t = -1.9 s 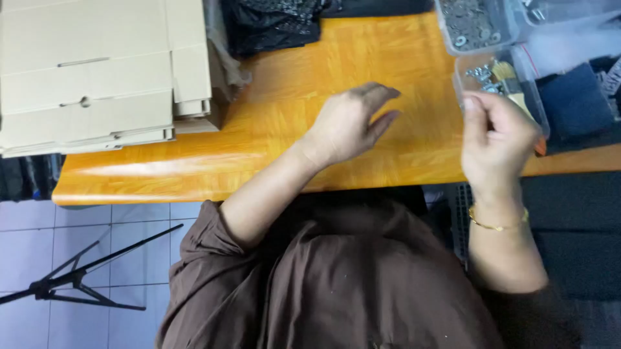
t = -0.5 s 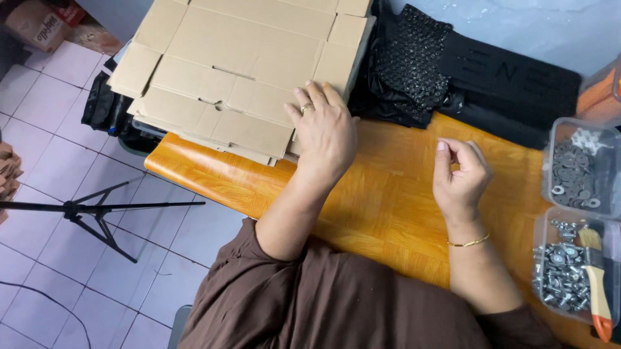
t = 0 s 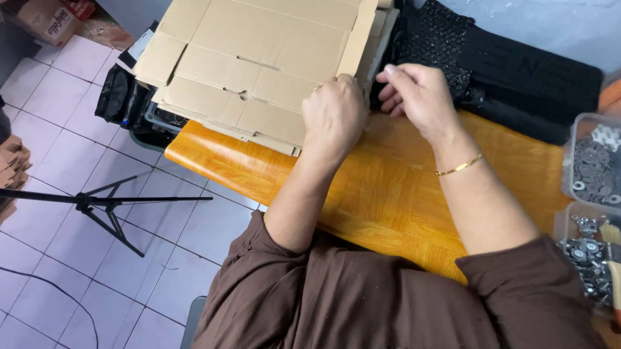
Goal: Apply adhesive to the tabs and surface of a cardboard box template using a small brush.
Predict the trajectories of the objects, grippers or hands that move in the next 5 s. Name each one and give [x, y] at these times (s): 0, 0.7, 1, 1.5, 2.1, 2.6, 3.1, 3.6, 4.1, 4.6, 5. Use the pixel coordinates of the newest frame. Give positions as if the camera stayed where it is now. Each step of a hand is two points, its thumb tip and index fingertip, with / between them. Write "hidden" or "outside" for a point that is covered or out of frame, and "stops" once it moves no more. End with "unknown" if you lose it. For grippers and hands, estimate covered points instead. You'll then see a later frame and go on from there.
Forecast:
flat brown cardboard box template: [272, 29] [286, 25] [375, 50] [426, 74] [506, 136] [494, 136] [494, 130] stops
small brush with orange-tipped handle: [615, 274] [615, 274] [615, 274] [615, 274] [615, 274] [605, 277] [556, 223] [500, 161] [481, 136] [549, 155] [567, 51]
left hand: [350, 88]/[347, 96] [362, 92]/[337, 75] [323, 93]/[294, 81] [320, 87]/[293, 53] [401, 135]/[412, 102] [440, 173]/[444, 138] [447, 200]/[452, 162] [438, 176]/[448, 145] [435, 179]/[443, 131] [438, 178]/[441, 126] [439, 177]/[442, 125]
right hand: [387, 68]/[376, 81] [391, 46]/[387, 24] [485, 79]/[488, 53] [520, 131]/[530, 106] [548, 187]/[597, 174] [600, 303]/[614, 303] unknown

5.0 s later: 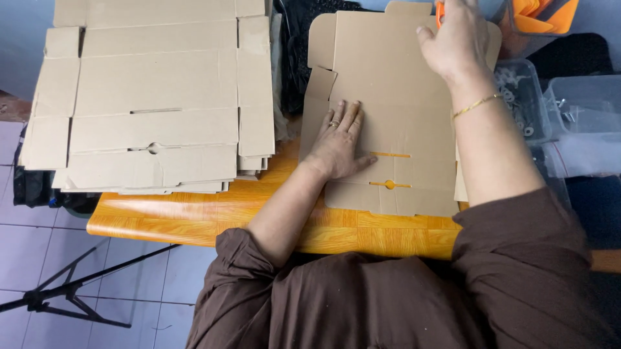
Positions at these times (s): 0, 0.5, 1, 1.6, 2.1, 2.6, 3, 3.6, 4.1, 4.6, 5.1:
small brush with orange-tipped handle: [440, 12] [464, 31] [452, 41] [482, 70] [442, 111] [413, 151] [344, 178] [369, 172] [356, 203] [364, 172] [459, 157]
left hand: [374, 159]/[361, 109] [375, 155]/[361, 107] [371, 138]/[362, 102] [377, 140]/[365, 102] [358, 138]/[362, 106] [350, 125]/[361, 105] [354, 121]/[361, 105] [355, 106]/[360, 103] [357, 109]/[361, 106] [358, 109]/[362, 106] [363, 121]/[359, 105]
right hand: [423, 28]/[439, 12] [444, 44]/[452, 35] [444, 48]/[439, 41] [453, 37]/[456, 37] [446, 78]/[450, 84] [415, 146]/[416, 151] [349, 177]/[347, 171] [380, 161]/[375, 162] [365, 195]/[364, 198] [366, 164]/[366, 162] [446, 142]/[456, 152]

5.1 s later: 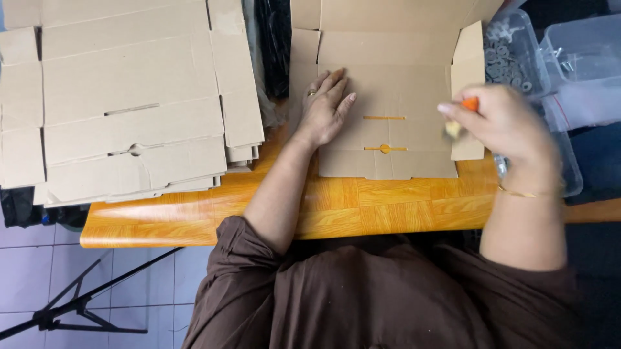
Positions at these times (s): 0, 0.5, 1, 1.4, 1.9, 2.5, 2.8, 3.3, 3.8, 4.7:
small brush with orange-tipped handle: [458, 119] [447, 114] [347, 163] [380, 133] [374, 70] [365, 127] [420, 156] [444, 147] [439, 119] [424, 48]
left hand: [354, 95]/[348, 79] [356, 112]/[347, 76] [352, 108]/[347, 79] [349, 96]/[347, 79] [327, 69]/[334, 59] [325, 68]/[334, 58] [336, 76]/[341, 65] [344, 78]/[347, 70] [343, 79]/[346, 71] [338, 77]/[343, 68]
right hand: [443, 106]/[454, 115] [436, 102]/[441, 110] [353, 153]/[355, 159] [379, 128]/[386, 133] [382, 65]/[375, 61] [361, 123]/[367, 127] [423, 145]/[417, 155] [425, 155]/[429, 153] [410, 133]/[413, 133] [410, 69]/[410, 64]

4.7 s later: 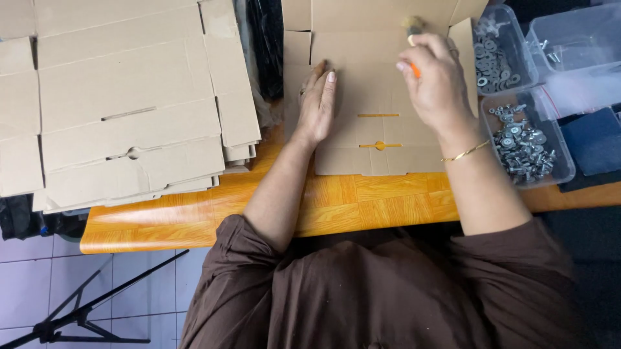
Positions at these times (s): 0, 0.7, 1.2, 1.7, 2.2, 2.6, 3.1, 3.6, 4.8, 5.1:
small brush with orange-tipped handle: [413, 45] [453, 172] [408, 122] [441, 68] [434, 50] [414, 104] [452, 133] [439, 165] [457, 164] [419, 85]
left hand: [331, 76]/[335, 69] [333, 79]/[337, 72] [332, 76]/[336, 68] [333, 76]/[335, 71] [328, 76]/[330, 65] [322, 75]/[328, 64] [324, 75]/[327, 64] [353, 107]/[337, 77] [364, 168]/[355, 134] [370, 168]/[364, 139]
right hand: [401, 66]/[400, 61] [461, 149]/[448, 157] [400, 129]/[401, 129] [422, 62]/[428, 63] [420, 47]/[416, 51] [409, 103]/[406, 103] [435, 138]/[436, 139] [420, 172]/[428, 173] [459, 169]/[447, 157] [416, 95]/[411, 83]

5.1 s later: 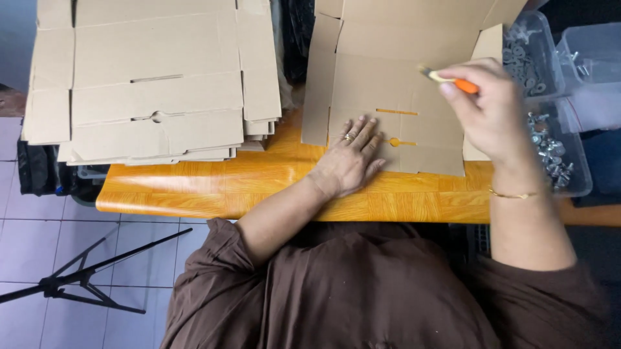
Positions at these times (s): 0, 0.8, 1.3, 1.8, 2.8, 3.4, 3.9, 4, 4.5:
small brush with orange-tipped handle: [446, 79] outside [418, 31] [431, 79] [442, 151] [416, 169] [435, 130] [451, 92] [514, 94]
left hand: [384, 161]/[382, 132] [373, 154]/[372, 127] [375, 153]/[374, 126] [375, 158]/[374, 129] [354, 127]/[356, 108] [351, 126]/[358, 111] [355, 128]/[360, 115] [356, 127]/[361, 115] [358, 126]/[364, 119]
right hand: [442, 88]/[438, 77] outside [408, 36]/[419, 34] [421, 81]/[425, 80] [431, 160]/[432, 153] [416, 172]/[418, 168] [436, 128]/[436, 128] [445, 100]/[444, 93] [510, 82]/[506, 87]

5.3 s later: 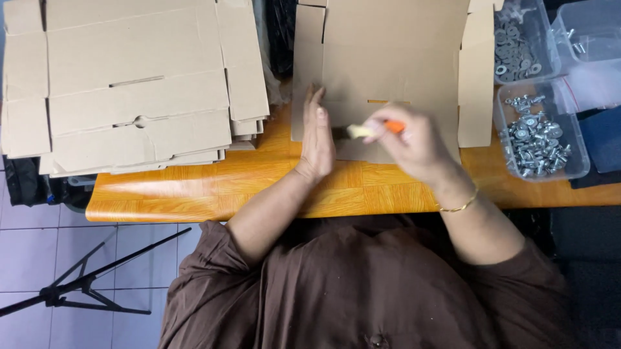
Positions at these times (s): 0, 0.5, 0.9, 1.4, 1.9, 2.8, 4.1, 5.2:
small brush with orange-tipped handle: [367, 130] [399, 148] [373, 181] [362, 123] [317, 66] [424, 154] [425, 135] [394, 135]
left hand: [322, 112]/[325, 85] [329, 112]/[342, 100] [331, 112]/[343, 101] [327, 111]/[337, 96] [331, 111]/[337, 93] [339, 111]/[341, 98] [383, 158]/[365, 110] [365, 130]/[354, 98]
right hand: [373, 121]/[369, 123] [397, 159]/[397, 154] [382, 188]/[378, 184] [366, 127]/[364, 121] [324, 66]/[321, 64] [420, 157]/[421, 154] [409, 164]/[409, 151] [397, 134]/[401, 125]

